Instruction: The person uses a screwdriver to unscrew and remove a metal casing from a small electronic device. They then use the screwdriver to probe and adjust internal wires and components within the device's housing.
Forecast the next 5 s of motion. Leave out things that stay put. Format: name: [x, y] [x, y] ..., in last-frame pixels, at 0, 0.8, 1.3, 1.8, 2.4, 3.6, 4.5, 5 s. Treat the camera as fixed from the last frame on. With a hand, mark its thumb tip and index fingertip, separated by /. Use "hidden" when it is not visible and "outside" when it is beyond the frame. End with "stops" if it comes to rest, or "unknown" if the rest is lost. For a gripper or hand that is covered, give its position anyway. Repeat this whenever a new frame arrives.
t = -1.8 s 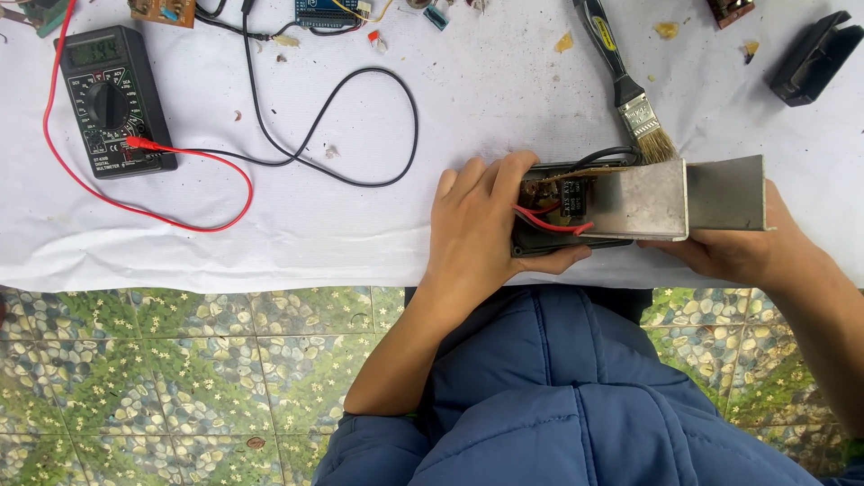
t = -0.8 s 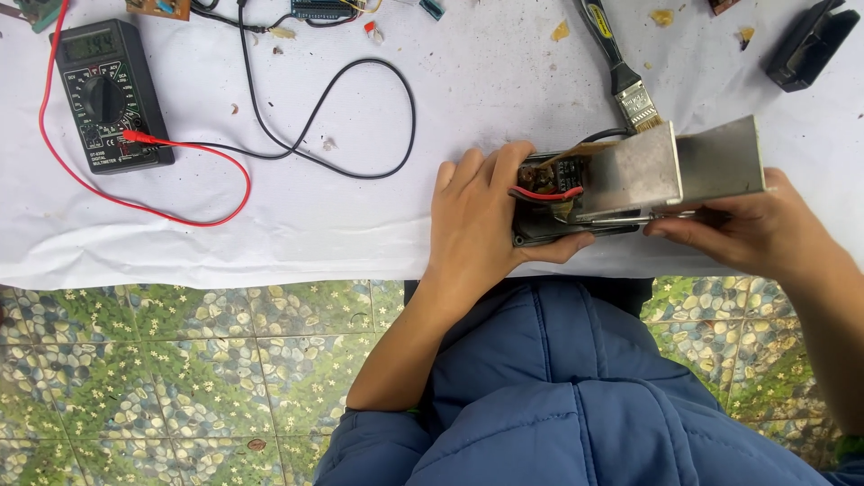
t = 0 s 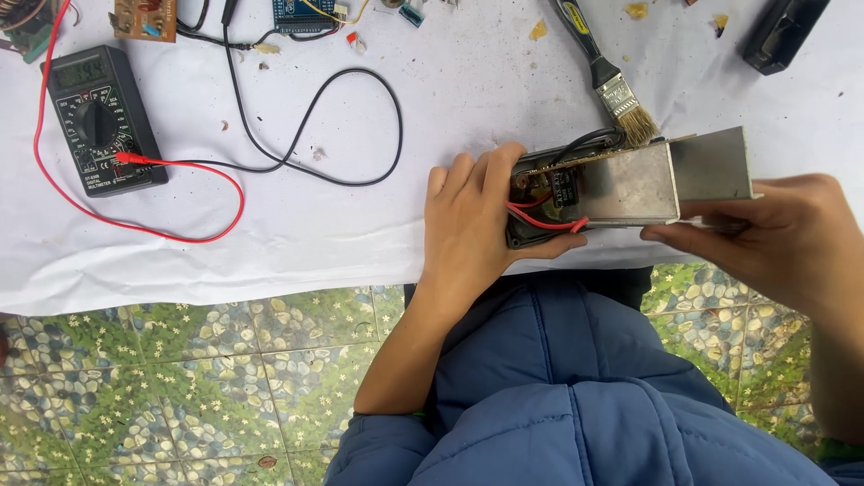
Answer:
thin metal screwdriver-like tool: [664, 223] [657, 238] [657, 246] [645, 244] [644, 230] [651, 240] [585, 248] [600, 237]
right hand: [656, 238]/[693, 229] [637, 257]/[678, 248] [634, 259]/[668, 251] [632, 268]/[663, 260] [633, 248]/[664, 241] [652, 268]/[646, 227] [641, 303]/[592, 249] [630, 275]/[631, 260]

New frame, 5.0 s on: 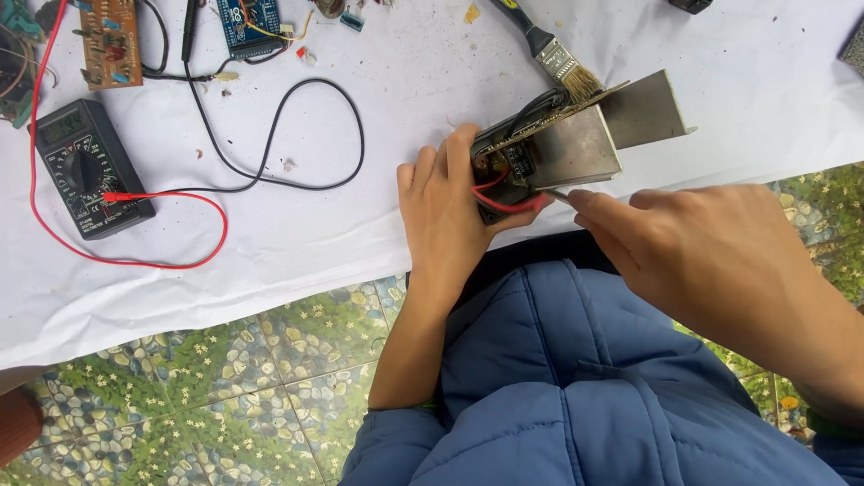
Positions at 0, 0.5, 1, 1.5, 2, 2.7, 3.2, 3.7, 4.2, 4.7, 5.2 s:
thin metal screwdriver-like tool: [562, 197] [574, 195] [556, 202] [550, 214] [557, 206] [562, 209] [556, 213] [554, 214] [559, 208] stops
right hand: [596, 227]/[595, 214] [595, 206]/[627, 215] [581, 218]/[591, 216] [613, 255]/[564, 212] [586, 224]/[612, 244] [594, 229]/[605, 234] [615, 252]/[574, 219] [611, 256]/[567, 217] [607, 230]/[592, 229] [617, 247]/[567, 216] [585, 238]/[571, 214]

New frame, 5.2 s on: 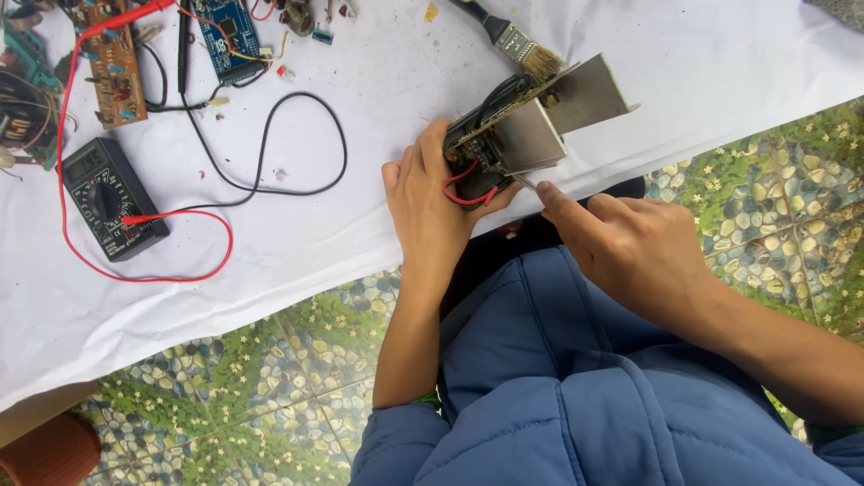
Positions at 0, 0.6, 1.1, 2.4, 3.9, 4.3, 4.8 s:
black electronic device with metal heat sinks: [521, 136] [528, 130] [526, 129] [518, 120] [527, 113] stops
thin metal screwdriver-like tool: [532, 186] [545, 169] [540, 170] [547, 177] hidden [610, 216] hidden
right hand: [561, 212]/[544, 191] [592, 177]/[575, 174] [587, 182]/[562, 171] [572, 192]/[558, 179] [630, 235]/[627, 202] [603, 218]/[598, 188] [639, 185]/[649, 175]

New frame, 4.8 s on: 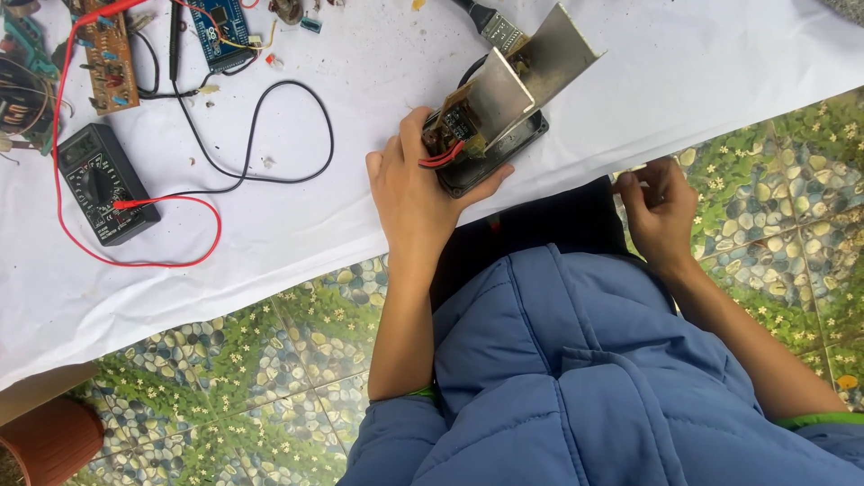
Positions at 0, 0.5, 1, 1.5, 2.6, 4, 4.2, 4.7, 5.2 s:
right hand: [622, 181]/[632, 171] [611, 172]/[612, 174] [617, 186]/[624, 187] [612, 189]/[621, 160] [610, 179]/[619, 164] [610, 215]/[607, 177] [609, 214]/[606, 178] [602, 186]/[598, 185] [600, 175]/[600, 185]

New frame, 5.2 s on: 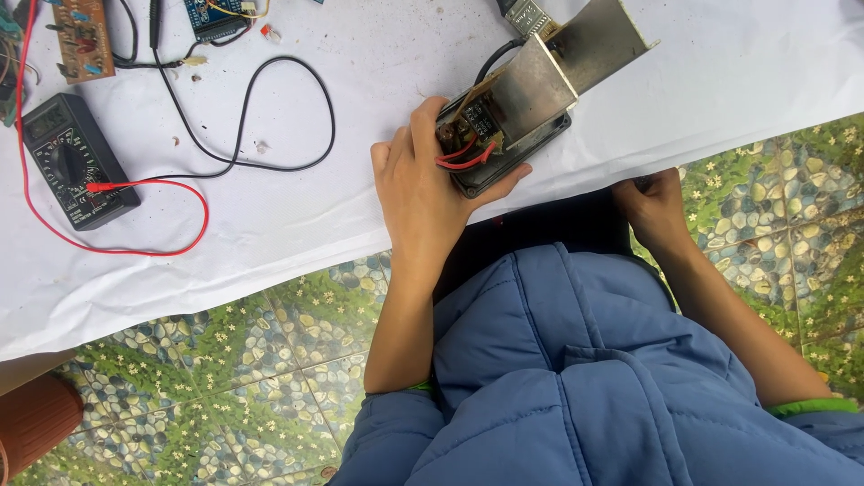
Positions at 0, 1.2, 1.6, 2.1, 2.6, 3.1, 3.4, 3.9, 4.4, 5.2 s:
black electronic device with metal heat sinks: [524, 97] [525, 98] [528, 101] [530, 104] [529, 102] [529, 99] [529, 100] [529, 100] [524, 103] [511, 83]
thin metal screwdriver-like tool: hidden hidden [670, 191] hidden hidden hidden hidden hidden hidden [655, 148]
right hand: [614, 174]/[614, 185] [624, 187]/[635, 201] [635, 200]/[642, 195] [599, 176]/[606, 168] [612, 175]/[609, 174] [595, 178]/[605, 168] [610, 176]/[606, 173] [621, 179]/[623, 203] [620, 184]/[632, 204] [657, 164]/[636, 151]

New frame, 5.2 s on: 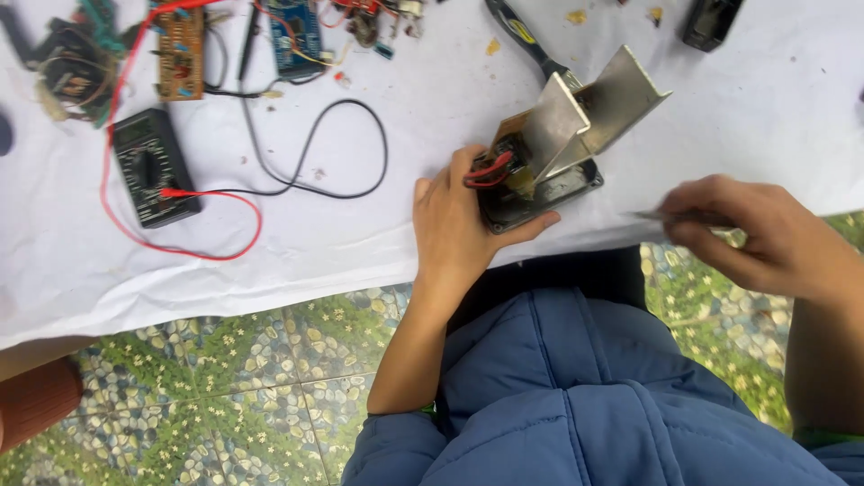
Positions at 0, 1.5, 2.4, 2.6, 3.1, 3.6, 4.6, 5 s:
thin metal screwdriver-like tool: [682, 217] [645, 162] [645, 161] [650, 168] [640, 175] [649, 157] hidden hidden
left hand: [553, 219]/[486, 155] [541, 199]/[474, 129] [541, 191]/[472, 136] stops
right hand: [683, 231]/[664, 217] [619, 179]/[617, 156] [626, 177]/[622, 155] [629, 176]/[626, 161] [655, 165]/[627, 164] [645, 163]/[640, 158] [632, 166]/[635, 177] [608, 166]/[608, 169]

